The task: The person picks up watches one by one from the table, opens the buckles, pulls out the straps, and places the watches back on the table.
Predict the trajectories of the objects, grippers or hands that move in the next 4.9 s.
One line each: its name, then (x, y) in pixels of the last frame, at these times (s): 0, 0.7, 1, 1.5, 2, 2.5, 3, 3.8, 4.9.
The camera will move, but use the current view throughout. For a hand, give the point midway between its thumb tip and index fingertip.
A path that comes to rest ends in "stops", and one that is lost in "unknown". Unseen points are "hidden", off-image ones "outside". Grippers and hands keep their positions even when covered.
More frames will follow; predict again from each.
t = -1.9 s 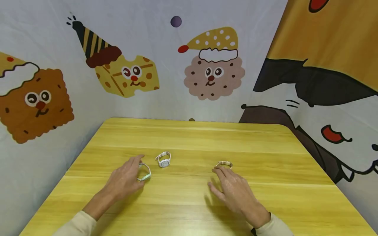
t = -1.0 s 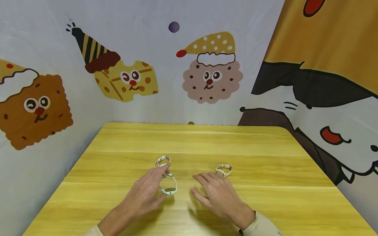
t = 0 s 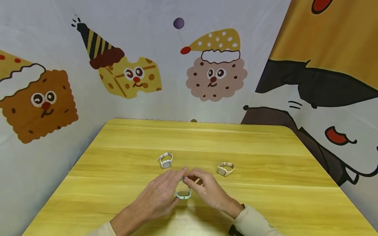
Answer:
mint green watch: (184, 191) (179, 186) (177, 185) (178, 188) (181, 188) stops
right hand: (183, 180) (183, 182) (182, 182) (181, 188) (183, 190) (184, 190) (186, 189) (188, 183) (184, 183)

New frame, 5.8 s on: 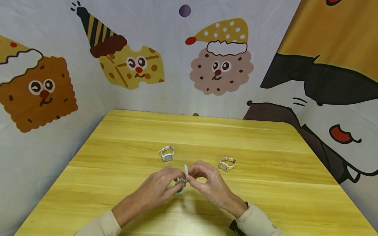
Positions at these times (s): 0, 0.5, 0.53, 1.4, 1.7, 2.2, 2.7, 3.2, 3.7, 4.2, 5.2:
left hand: (186, 185) (186, 184) (186, 184) (184, 184) (183, 185) (186, 186) (186, 183) (186, 179) (185, 174) (180, 175) (180, 175)

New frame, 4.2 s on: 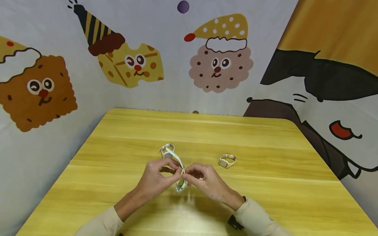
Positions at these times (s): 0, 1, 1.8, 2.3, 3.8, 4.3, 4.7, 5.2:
left hand: (181, 173) (180, 174) (180, 174) (182, 175) (174, 173) (172, 168) (169, 168) (170, 166)

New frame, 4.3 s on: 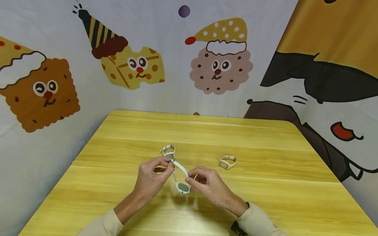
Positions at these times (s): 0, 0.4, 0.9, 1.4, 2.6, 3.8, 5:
mint green watch: (182, 180) (177, 181) (175, 180) (176, 178) (178, 168) (189, 166) (147, 155)
left hand: (173, 168) (169, 168) (171, 165) (175, 159) (172, 152) (183, 164) (144, 155)
right hand: (187, 181) (187, 181) (185, 178) (183, 173) (179, 178) (184, 173) (200, 178)

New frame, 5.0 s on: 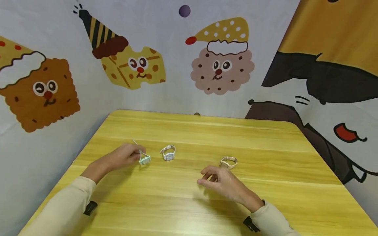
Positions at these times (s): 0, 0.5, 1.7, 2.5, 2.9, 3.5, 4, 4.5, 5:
white watch: (168, 153) (168, 153) (168, 153) (168, 153) (171, 153) (175, 153) (186, 167) (190, 178) (188, 174)
left hand: (144, 156) (144, 157) (154, 144) (171, 149) (173, 148) (177, 149) (188, 163) (193, 174) (190, 172)
right hand: (200, 179) (200, 182) (200, 187) (202, 187) (204, 188) (200, 181) (198, 169) (194, 171) (194, 172)

